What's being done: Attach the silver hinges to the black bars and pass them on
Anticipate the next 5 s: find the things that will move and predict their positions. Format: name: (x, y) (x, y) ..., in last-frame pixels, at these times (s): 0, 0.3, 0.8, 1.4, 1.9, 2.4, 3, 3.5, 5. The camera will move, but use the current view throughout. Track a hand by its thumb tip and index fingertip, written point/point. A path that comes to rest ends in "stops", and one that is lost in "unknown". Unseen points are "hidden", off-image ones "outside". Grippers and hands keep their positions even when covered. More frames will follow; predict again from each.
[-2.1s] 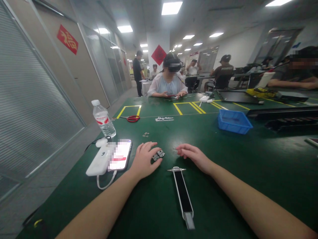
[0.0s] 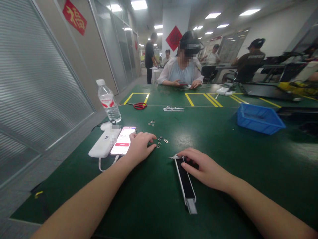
small metal washer: (158, 147) (158, 147) (158, 147) hidden hidden hidden (163, 150) (164, 150) (168, 154)
left hand: (154, 144)/(156, 141) (156, 144)/(157, 144) (152, 144)/(156, 144) (158, 147)/(159, 147) (160, 149)/(162, 150) (157, 148)/(162, 146) (161, 152)/(165, 151) (162, 151)/(163, 150) (166, 155)/(169, 156)

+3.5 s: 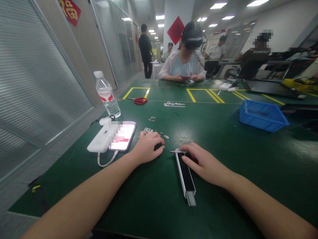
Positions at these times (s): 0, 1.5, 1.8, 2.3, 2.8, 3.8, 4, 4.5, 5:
small metal washer: (164, 146) (169, 150) (169, 151) (170, 152) (172, 152) (172, 152) (172, 152) (172, 152) hidden
left hand: (163, 147)/(163, 146) (166, 150)/(169, 151) (167, 150)/(169, 152) (169, 153)/(170, 154) (170, 152)/(171, 155) (170, 154)/(171, 153) (171, 154)/(173, 152) (171, 154)/(170, 152) (170, 154)/(169, 154)
right hand: (183, 156)/(177, 153) (183, 157)/(179, 155) (182, 156)/(179, 154) (182, 156)/(178, 154) (182, 157)/(178, 154) (183, 157)/(178, 154) (183, 157)/(178, 154) (183, 157)/(178, 154) (187, 152)/(183, 151)

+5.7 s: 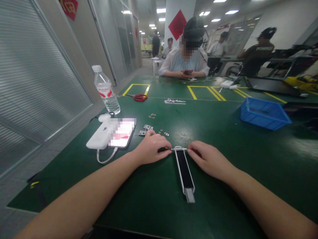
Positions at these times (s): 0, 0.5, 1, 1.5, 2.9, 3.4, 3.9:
left hand: (170, 151)/(170, 151) (170, 151)/(170, 151) (170, 151)/(170, 151) (170, 152)/(169, 152) (171, 153)/(171, 151) (166, 152)/(170, 151) (154, 138)/(158, 134)

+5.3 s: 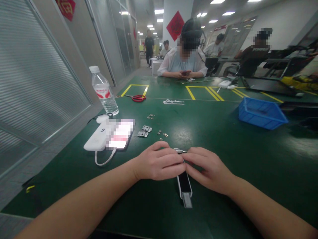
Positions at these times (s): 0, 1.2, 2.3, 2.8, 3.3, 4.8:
small metal washer: (183, 159) (186, 152) (183, 151) (182, 151) hidden hidden
left hand: (182, 166)/(182, 167) (168, 153)/(170, 152) (169, 152)/(169, 154) (169, 152)/(169, 154) (169, 153)/(169, 154) (161, 144)/(166, 129)
right hand: (184, 164)/(178, 163) (189, 154)/(187, 154) (184, 154)/(182, 153) stops

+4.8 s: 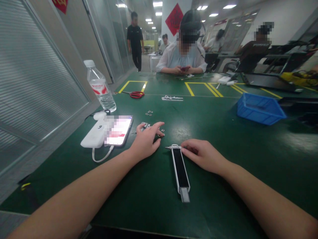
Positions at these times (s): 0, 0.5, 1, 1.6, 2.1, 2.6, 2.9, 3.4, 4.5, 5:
small silver nut: (163, 135) (163, 139) (165, 145) (165, 147) (166, 148) (166, 148) (166, 148) (167, 148) (169, 148) (170, 148)
left hand: (158, 140)/(164, 125) (159, 140)/(165, 129) (163, 145)/(171, 137) (162, 148)/(172, 141) (163, 149)/(173, 143) (163, 150)/(174, 144) (164, 149)/(174, 145) (165, 149)/(173, 144) (168, 149)/(174, 146) (169, 150)/(174, 147)

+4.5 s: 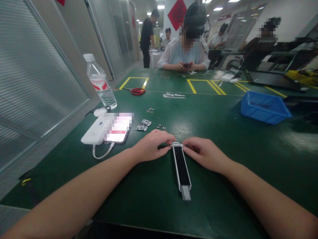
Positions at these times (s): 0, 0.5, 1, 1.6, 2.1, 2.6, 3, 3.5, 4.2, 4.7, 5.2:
small silver nut: hidden hidden hidden (161, 134) (161, 134) (164, 134) (167, 134) (181, 145) (186, 146) stops
left hand: (170, 147)/(175, 144) (171, 147)/(175, 145) (170, 147)/(175, 145) (156, 135)/(164, 127) (158, 136)/(164, 129) (159, 135)/(164, 131) (165, 136)/(170, 134) (179, 147)/(176, 141) (179, 147)/(177, 145) (168, 146)/(171, 147) (168, 146)/(171, 147)

